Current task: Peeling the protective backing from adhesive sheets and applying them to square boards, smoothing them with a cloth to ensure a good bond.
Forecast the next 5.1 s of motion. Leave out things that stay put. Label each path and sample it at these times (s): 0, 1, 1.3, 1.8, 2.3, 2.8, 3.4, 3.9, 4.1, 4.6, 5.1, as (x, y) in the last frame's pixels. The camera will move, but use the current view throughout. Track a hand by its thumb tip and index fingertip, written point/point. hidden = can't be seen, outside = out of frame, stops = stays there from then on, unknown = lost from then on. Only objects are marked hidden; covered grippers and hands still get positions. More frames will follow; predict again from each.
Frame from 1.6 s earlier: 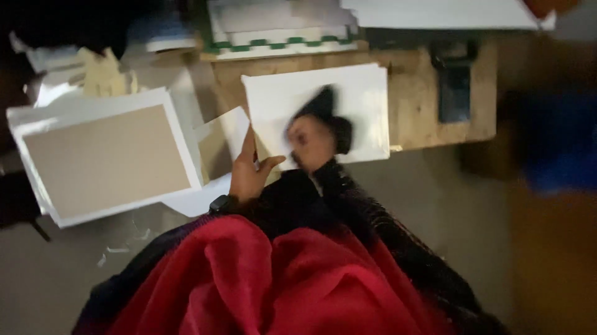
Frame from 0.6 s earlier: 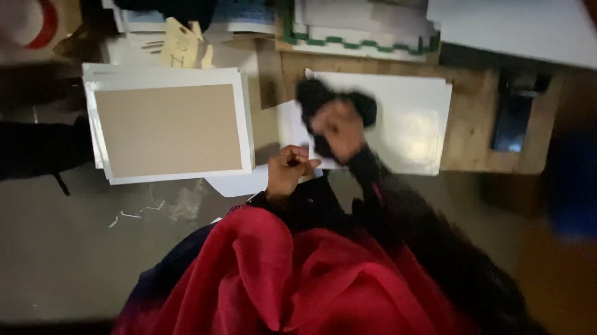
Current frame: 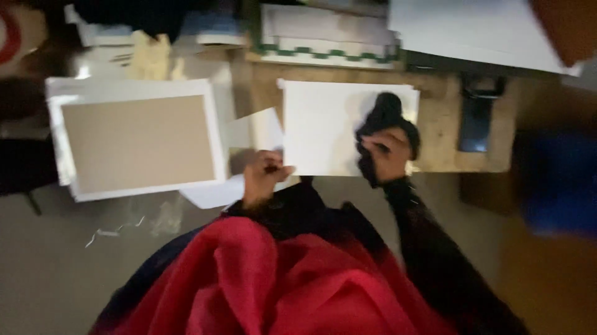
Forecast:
black cloth: (385, 128) (460, 129) (469, 125) stops
glossy white board: (348, 129) (354, 131) (372, 126) (372, 126) (406, 133) hidden hidden hidden hidden hidden hidden
stack of white-bordered brown boards: hidden hidden (305, 130) (319, 139) (286, 145) (335, 137) (387, 130) (370, 123) (356, 118) stops
glossy white adhesive sheet: hidden hidden hidden hidden (30, 252) (30, 252) (30, 252) (30, 252) (30, 252) (95, 298) (116, 293)
left hand: (291, 166)/(280, 158) (291, 172)/(282, 165) (286, 139)/(287, 138) (335, 116)/(308, 133) (239, 168)/(197, 149) (278, 140)/(263, 128) (319, 153)/(280, 98) (331, 131)/(285, 101) (320, 130)/(285, 118) (59, 301)/(5, 307) outside/(42, 332)
right hand: (360, 142)/(359, 138) (463, 118)/(478, 112) (421, 135)/(428, 127) (421, 139)/(423, 131) (452, 149)/(453, 134) (394, 140)/(389, 122) (399, 156)/(413, 125) (393, 130)/(413, 111) (379, 117)/(392, 104) (184, 200)/(162, 198) (90, 243)/(78, 233)

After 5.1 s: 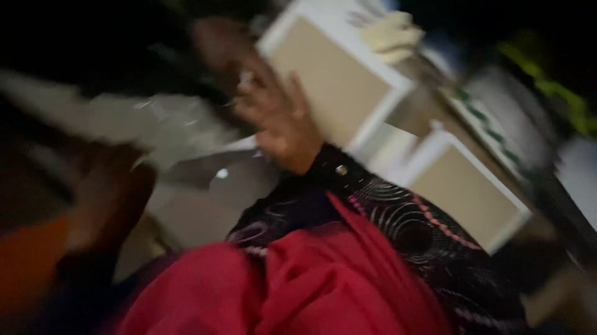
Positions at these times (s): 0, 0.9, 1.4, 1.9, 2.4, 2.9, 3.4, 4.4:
glossy white adhesive sheet: (215, 181) (460, 188) (459, 176) (466, 176) (450, 175) (452, 173) (462, 174) (457, 171)
left hand: (148, 177)/(149, 175) (444, 135)/(437, 136) (440, 120)/(438, 114) (446, 117)/(436, 114) (433, 117)/(416, 106) (438, 118)/(419, 103) (445, 120)/(428, 105) (443, 119)/(429, 108)
right hand: (252, 131)/(248, 118) (513, 199)/(515, 211) (508, 184)/(518, 190) (509, 181)/(519, 192) (510, 183)/(529, 191) (517, 181)/(531, 194) (525, 183)/(536, 199) (513, 180)/(523, 196)

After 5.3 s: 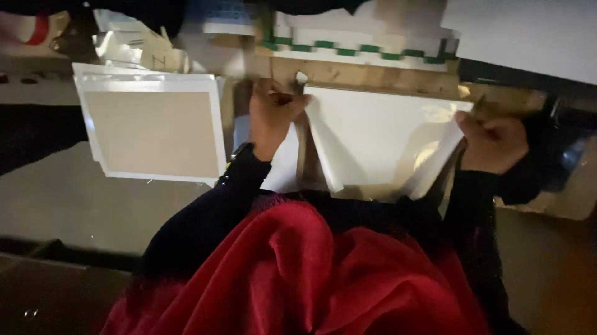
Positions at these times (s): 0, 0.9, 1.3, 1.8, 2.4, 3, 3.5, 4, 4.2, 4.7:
black cloth: (532, 167) (532, 167) (532, 167) (532, 167) (532, 167) (532, 167) (496, 167) (451, 138) (455, 193) (385, 148)
glossy white adhesive sheet: (381, 142) (382, 144) (376, 143) (377, 151) (377, 156) (370, 146) stops
left hand: (309, 99)/(284, 96) (309, 98)/(281, 94) (307, 98)/(286, 90) (309, 136)/(316, 103) (305, 193)/(299, 114) (329, 185)/(329, 145) (308, 185)/(284, 146) (363, 175)/(367, 131) (360, 172)/(366, 128) (339, 153)/(344, 116)
right hand: (460, 113)/(473, 135) (462, 110)/(472, 134) (458, 110)/(474, 131) (452, 155)/(464, 127) (438, 216)/(478, 134) (357, 179)/(397, 137) (504, 163)/(545, 149) (427, 158)/(416, 138) (432, 198)/(430, 187) (371, 164)/(377, 136)

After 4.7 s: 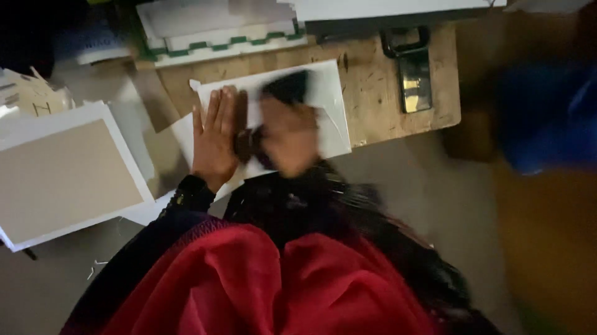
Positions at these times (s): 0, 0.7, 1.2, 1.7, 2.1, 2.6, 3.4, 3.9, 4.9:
black cloth: (280, 112) (276, 116) (344, 129) (385, 172) (345, 100) (341, 91) (342, 109) (353, 127) (358, 137)
left hand: (246, 131)/(232, 94) (244, 129)/(233, 95) (241, 132)/(228, 97) (252, 139)/(229, 95) (292, 171)/(284, 134) (297, 166)/(282, 141) stops
right hand: (278, 131)/(270, 104) (283, 134)/(276, 113) (331, 135)/(326, 116) (402, 152)/(398, 147) (336, 108)/(345, 113) (320, 102)/(334, 104) (327, 135)/(339, 131) (347, 155)/(349, 149) (354, 156)/(361, 153)

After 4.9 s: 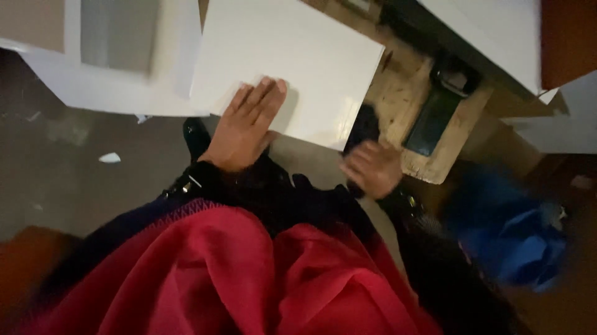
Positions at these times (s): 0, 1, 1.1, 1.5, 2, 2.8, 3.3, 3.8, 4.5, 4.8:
black cloth: (362, 138) (361, 60) (362, 67) (381, 74) (333, 63) (323, 57) (302, 60) (261, 52) (253, 38) (234, 57)
left hand: (282, 129)/(287, 90) (334, 161)/(349, 148) (333, 161)/(349, 148) (329, 166)/(347, 156) (276, 135)/(289, 114) (228, 126)/(225, 97) (199, 110)/(189, 92) (201, 107)/(191, 92) (199, 111)/(192, 100) (197, 111)/(191, 98)
right hand: (342, 156)/(349, 157) (359, 49)/(363, 49) (359, 57)/(363, 59) (393, 53)/(402, 50) (337, 63)/(348, 49) (317, 36)/(321, 23) (294, 126)/(295, 120) (248, 78)/(252, 79) (243, 50)/(253, 38) (223, 86)/(210, 81)

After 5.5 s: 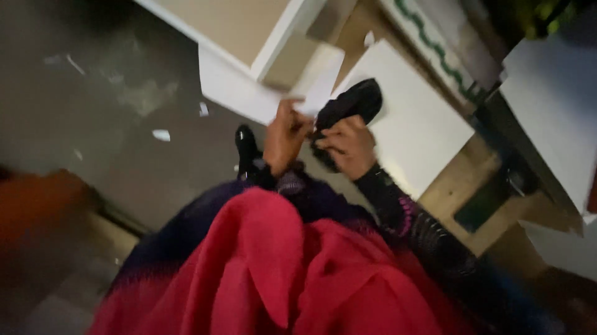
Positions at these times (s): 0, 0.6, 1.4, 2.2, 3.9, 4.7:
black cloth: (347, 112) (387, 94) (375, 110) (378, 73) (439, 141) (489, 185)
left hand: (308, 131)/(302, 105) (328, 134)/(320, 121) (326, 134)/(325, 109) (325, 133)/(326, 110) (332, 131)/(335, 106) (327, 123)/(336, 104)
right hand: (325, 148)/(322, 147) (366, 94)/(373, 100) (348, 104)/(351, 104) (352, 83)/(358, 82) (421, 125)/(426, 132) (482, 164)/(492, 176)

